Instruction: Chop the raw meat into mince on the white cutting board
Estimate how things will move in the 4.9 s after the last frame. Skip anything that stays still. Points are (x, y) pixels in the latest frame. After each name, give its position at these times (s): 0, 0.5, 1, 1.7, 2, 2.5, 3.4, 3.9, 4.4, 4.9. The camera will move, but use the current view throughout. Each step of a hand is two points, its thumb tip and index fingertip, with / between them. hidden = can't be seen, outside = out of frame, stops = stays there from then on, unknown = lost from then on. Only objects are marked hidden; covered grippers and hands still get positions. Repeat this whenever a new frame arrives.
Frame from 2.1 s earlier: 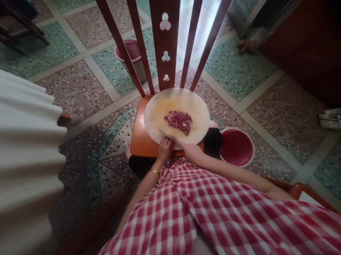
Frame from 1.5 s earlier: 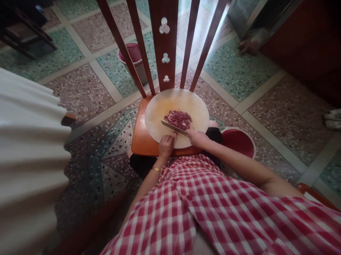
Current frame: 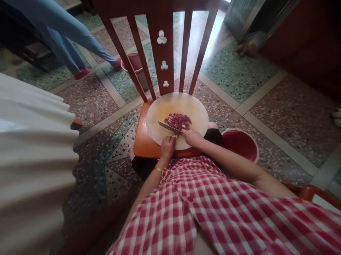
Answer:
kitchen knife: (172, 129) (177, 136) (168, 130) (179, 129) (178, 133) (171, 125) (168, 130) (167, 130) (173, 123) (178, 125)
left hand: (176, 140)/(176, 139) (176, 141)/(178, 138) (177, 140)/(178, 139) (176, 141)/(176, 140) (177, 138)/(176, 137) (176, 138)/(175, 138) (176, 139)/(175, 138) (176, 138)/(175, 138) (175, 138)/(175, 138) (165, 138)/(165, 135)
right hand: (185, 135)/(184, 133) (191, 143)/(187, 140) (182, 134)/(180, 133) (190, 139)/(190, 137) (191, 143)/(189, 141) (183, 132)/(181, 131) (185, 135)/(182, 134) (179, 134)/(177, 132) (184, 129)/(185, 128) (189, 133)/(188, 131)

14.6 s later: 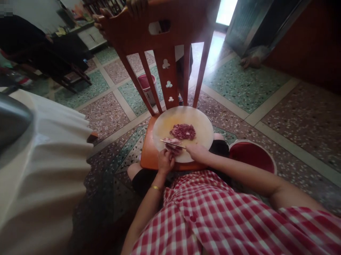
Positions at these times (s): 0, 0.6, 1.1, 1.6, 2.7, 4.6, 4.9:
kitchen knife: (175, 145) (165, 144) (192, 144) (188, 143) (177, 142) hidden (167, 141)
chunk of raw meat: (173, 147) (170, 147) (161, 129) (159, 132) stops
left hand: (173, 157)/(172, 151) (168, 153)/(169, 150) (163, 133)/(162, 126) (175, 147)/(172, 144) (177, 148)/(178, 144) (174, 147)/(176, 145) (174, 147)/(177, 145)
right hand: (190, 151)/(188, 150) (176, 147)/(171, 142) (203, 152)/(204, 153) (199, 152)/(200, 152) (190, 149)/(187, 147) unknown

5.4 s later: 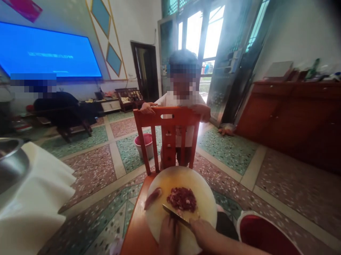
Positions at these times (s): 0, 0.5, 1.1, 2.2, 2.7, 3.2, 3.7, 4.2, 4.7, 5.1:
kitchen knife: (177, 216) (169, 210) (178, 206) (181, 210) (166, 213) (184, 209) (161, 211) (185, 205) (187, 207) (182, 214)
left hand: (174, 224)/(177, 217) (176, 224)/(177, 221) (177, 225)/(177, 220) (177, 225)/(177, 222) (175, 225)/(175, 220) (175, 224)/(176, 222) (175, 227)/(175, 225) (172, 229)/(171, 221) (184, 224)/(180, 213) (182, 223)/(183, 218)
right hand: (198, 233)/(191, 229) (188, 227)/(183, 223) (194, 221)/(192, 217) (200, 226)/(195, 221) (184, 226)/(179, 220) (202, 227)/(197, 223) (178, 222)/(175, 220) (206, 220)/(202, 216) (206, 222)/(203, 219) (204, 231)/(200, 227)

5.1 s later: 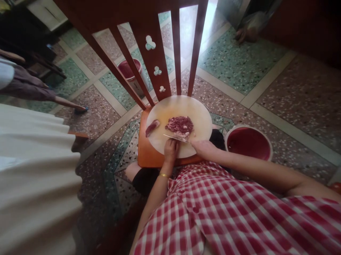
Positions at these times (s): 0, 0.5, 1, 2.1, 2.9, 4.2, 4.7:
kitchen knife: (177, 138) (177, 136) (173, 137) (160, 137) (161, 135) (176, 134) (161, 139)
right hand: (196, 146)/(193, 144) (192, 143)/(187, 138) (188, 143)/(184, 141) (175, 142)/(174, 140) (176, 141)/(174, 140) (191, 143)/(187, 136) (176, 142)/(174, 141)

